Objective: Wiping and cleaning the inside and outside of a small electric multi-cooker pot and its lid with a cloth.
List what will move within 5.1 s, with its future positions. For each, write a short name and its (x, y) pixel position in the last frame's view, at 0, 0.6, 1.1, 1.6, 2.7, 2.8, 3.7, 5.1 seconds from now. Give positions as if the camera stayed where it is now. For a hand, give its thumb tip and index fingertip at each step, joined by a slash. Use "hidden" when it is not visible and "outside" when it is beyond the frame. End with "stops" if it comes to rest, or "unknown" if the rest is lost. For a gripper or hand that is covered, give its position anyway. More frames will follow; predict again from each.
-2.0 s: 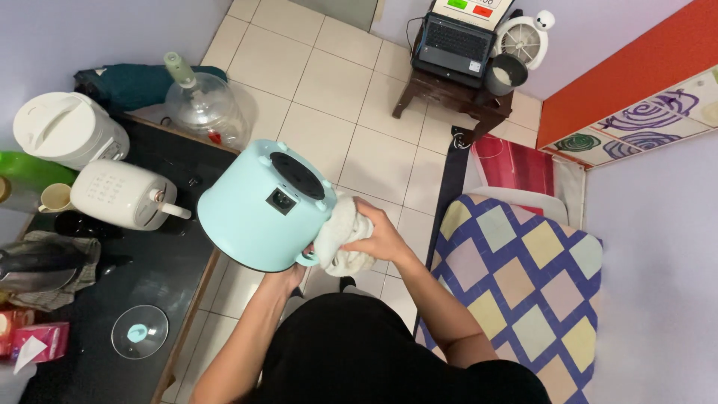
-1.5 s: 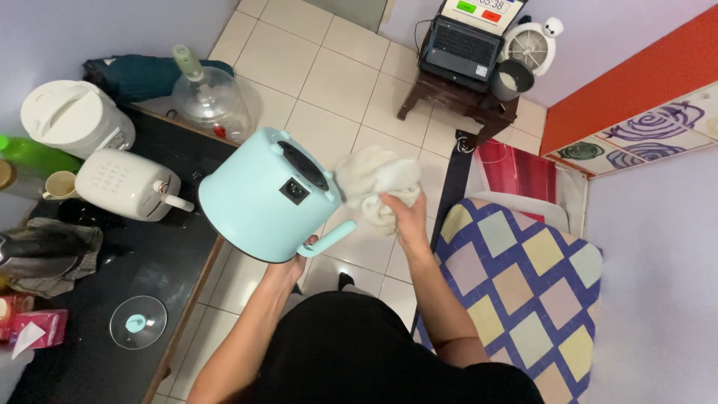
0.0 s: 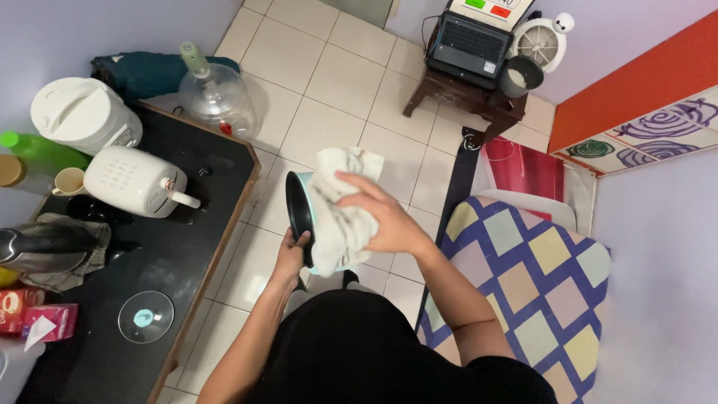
light blue electric cooker pot: (311, 221) (309, 220) (281, 210) (304, 216) (291, 213) (288, 209) (305, 213) (282, 206)
white cloth: (342, 210) (372, 170) (366, 200) (383, 182) (345, 196) (345, 202) (367, 224) (337, 240)
left hand: (308, 231)/(309, 225) (327, 222)/(331, 200) (300, 210)/(316, 212) (304, 203)/(324, 197) (300, 206)/(325, 204) (300, 204)/(325, 201) (271, 214)/(292, 206) (304, 218)/(310, 221)
right hand: (350, 238)/(342, 200) (347, 206)/(344, 176) (377, 195)/(367, 183) (376, 238)/(366, 201) (349, 226)/(349, 159) (357, 250)/(339, 180) (360, 190)/(358, 155) (350, 239)/(318, 228)

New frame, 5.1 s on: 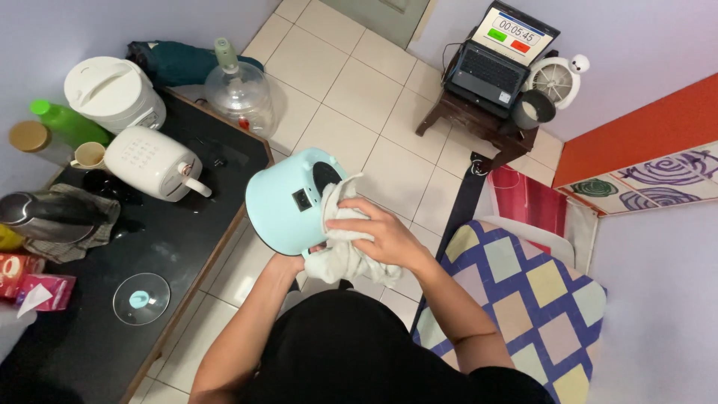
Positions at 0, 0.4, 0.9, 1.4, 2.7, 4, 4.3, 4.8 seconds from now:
light blue electric cooker pot: (293, 203) (292, 205) (292, 188) (294, 189) (298, 207) (313, 171) (317, 176) (323, 175)
white cloth: (346, 238) (351, 240) (351, 234) (365, 221) (362, 231) (367, 231) (358, 202) (363, 218)
left hand: (312, 217)/(318, 221) (316, 224)/(325, 228) (309, 212)/(321, 211) (309, 192)/(323, 182) (311, 206)/(326, 201) (297, 207)/(285, 189) (308, 214)/(293, 188) (302, 211)/(291, 185)
right hand: (359, 238)/(330, 223) (364, 226)/(346, 207) (372, 229)/(355, 210) (380, 219)/(364, 192) (376, 205)/(357, 183) (386, 210)/(382, 191) (363, 209)/(361, 180) (374, 226)/(356, 210)

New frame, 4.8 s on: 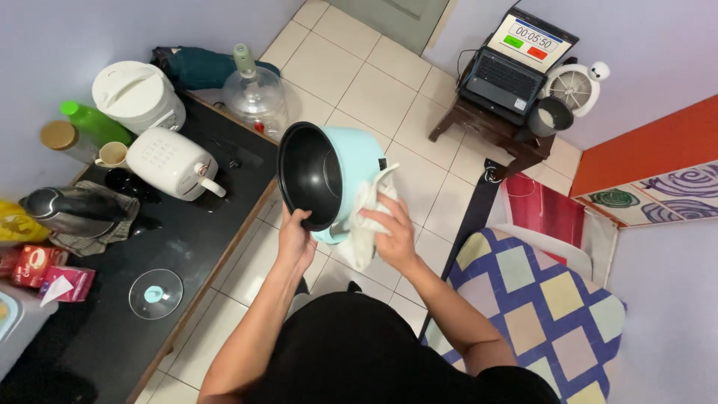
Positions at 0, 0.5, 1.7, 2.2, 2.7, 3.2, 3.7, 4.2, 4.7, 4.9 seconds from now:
light blue electric cooker pot: (330, 177) (325, 183) (322, 180) (316, 209) (305, 199) (316, 208) (314, 214) (322, 219) (318, 211) (328, 219)
white cloth: (368, 220) (380, 222) (392, 203) (378, 226) (373, 227) (373, 197) (346, 225) (364, 198) (351, 215) (375, 212)
left hand: (308, 212)/(298, 186) (297, 208)/(287, 177) (287, 195)/(273, 172) (311, 196)/(326, 186) (303, 190)/(330, 181) (291, 198)/(316, 192) (320, 188)/(351, 186) (322, 207)/(354, 211) (328, 205)/(350, 215) (328, 207)/(356, 213)
right hand: (379, 228)/(362, 211) (395, 216)/(385, 184) (392, 216)/(386, 198) (383, 243)/(374, 214) (382, 245)/(369, 224) (384, 227)/(352, 203) (367, 246)/(324, 235) (370, 222)/(330, 202) (370, 241)/(327, 229) (377, 219)/(344, 200)

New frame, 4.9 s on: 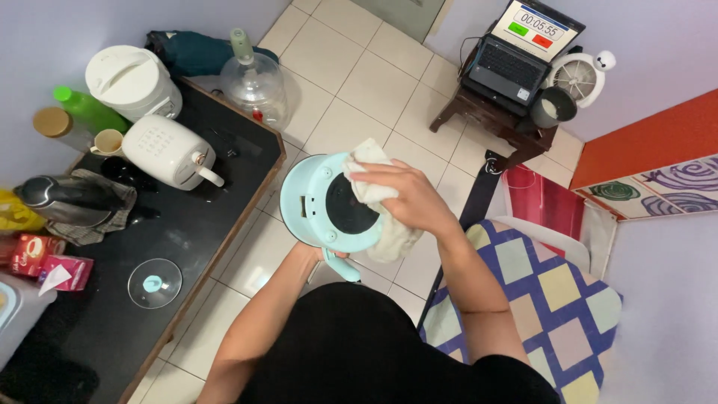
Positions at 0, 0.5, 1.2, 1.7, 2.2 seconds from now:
light blue electric cooker pot: (331, 203) (331, 209) (314, 206) (351, 223) (373, 217)
white cloth: (380, 196) (367, 232) (383, 222) (412, 235) (433, 231)
left hand: (331, 191)/(359, 198) (334, 200)/(359, 197) (318, 204)/(346, 212) (348, 222)/(377, 234) (373, 210)/(402, 229)
right hand: (382, 205)/(348, 185) (392, 258)/(348, 264) (412, 237)/(371, 213) (431, 228)/(399, 206) (442, 232)/(429, 203)

